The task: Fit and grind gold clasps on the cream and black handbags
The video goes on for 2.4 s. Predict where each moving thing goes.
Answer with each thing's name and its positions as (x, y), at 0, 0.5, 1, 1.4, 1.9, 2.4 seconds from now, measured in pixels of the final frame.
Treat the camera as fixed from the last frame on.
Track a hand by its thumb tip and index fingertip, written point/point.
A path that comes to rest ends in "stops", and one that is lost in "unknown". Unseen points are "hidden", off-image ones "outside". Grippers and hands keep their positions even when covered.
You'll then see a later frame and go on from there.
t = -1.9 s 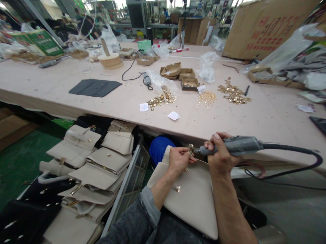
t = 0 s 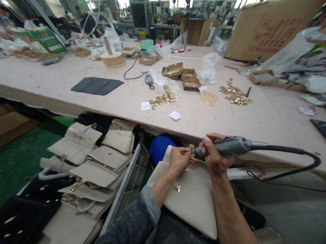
grey corded rotary tool: (226, 147) (215, 141) (216, 139) (216, 144) (214, 144) (249, 151)
right hand: (205, 138)/(209, 137) (194, 139)/(197, 138) (197, 134)/(199, 136) (195, 139)/(198, 139) (193, 138)/(196, 139) (225, 136)/(228, 136)

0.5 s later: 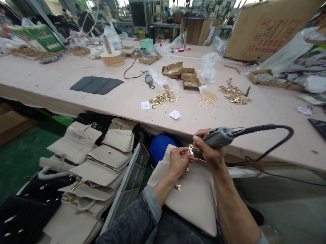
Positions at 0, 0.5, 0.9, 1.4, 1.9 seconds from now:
grey corded rotary tool: (215, 139) (216, 138) (216, 143) (214, 142) (249, 149)
right hand: (194, 138)/(197, 136) (197, 133)/(199, 135) (195, 137)/(198, 137) (194, 136)/(196, 137) (225, 134)/(228, 135)

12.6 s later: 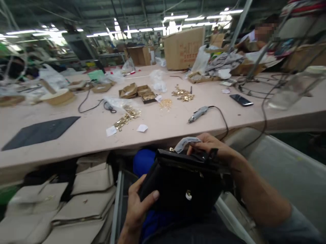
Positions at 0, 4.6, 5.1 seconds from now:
right hand: (189, 144)/(189, 155) (182, 98)/(186, 98) (183, 97)/(183, 96)

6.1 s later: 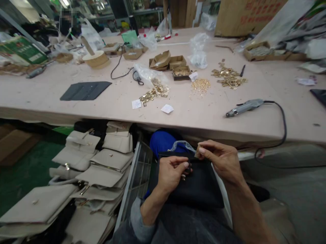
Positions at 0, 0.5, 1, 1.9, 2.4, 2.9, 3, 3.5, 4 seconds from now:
black handbag: (193, 184) (188, 188) (188, 189) (192, 186) (193, 188) stops
gold clasp plate: (199, 152) (188, 169) (187, 171) hidden hidden hidden hidden hidden hidden
left hand: (191, 163)/(189, 160) (190, 168)/(189, 162) (190, 167)/(186, 162) (192, 159)/(192, 159) (190, 156)/(191, 167) (190, 157)/(193, 167) (191, 156)/(193, 167) (194, 158)/(196, 152) (193, 158)/(191, 156)
right hand: (200, 150)/(198, 145) (187, 164)/(186, 163) (186, 164)/(186, 164) (192, 158)/(194, 164) (193, 155)/(196, 164) (191, 151)/(198, 164) (192, 153)/(195, 162) (196, 151)/(197, 159) (194, 154)/(194, 157)

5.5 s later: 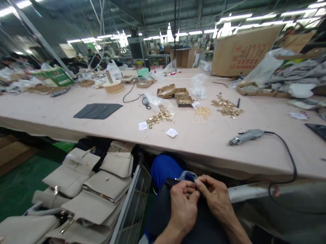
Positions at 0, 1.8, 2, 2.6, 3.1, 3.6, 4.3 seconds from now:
black handbag: (194, 217) hidden hidden (201, 224) (202, 227) (199, 228) (198, 228)
gold clasp frame: hidden (172, 119) (190, 142) (201, 182) (200, 185) (198, 186) (196, 182)
right hand: (196, 180)/(195, 185) (172, 121)/(172, 120) (191, 143)/(189, 140) (203, 180)/(202, 174) (202, 181)/(200, 178) (200, 180)/(199, 177) (200, 183)/(196, 174)

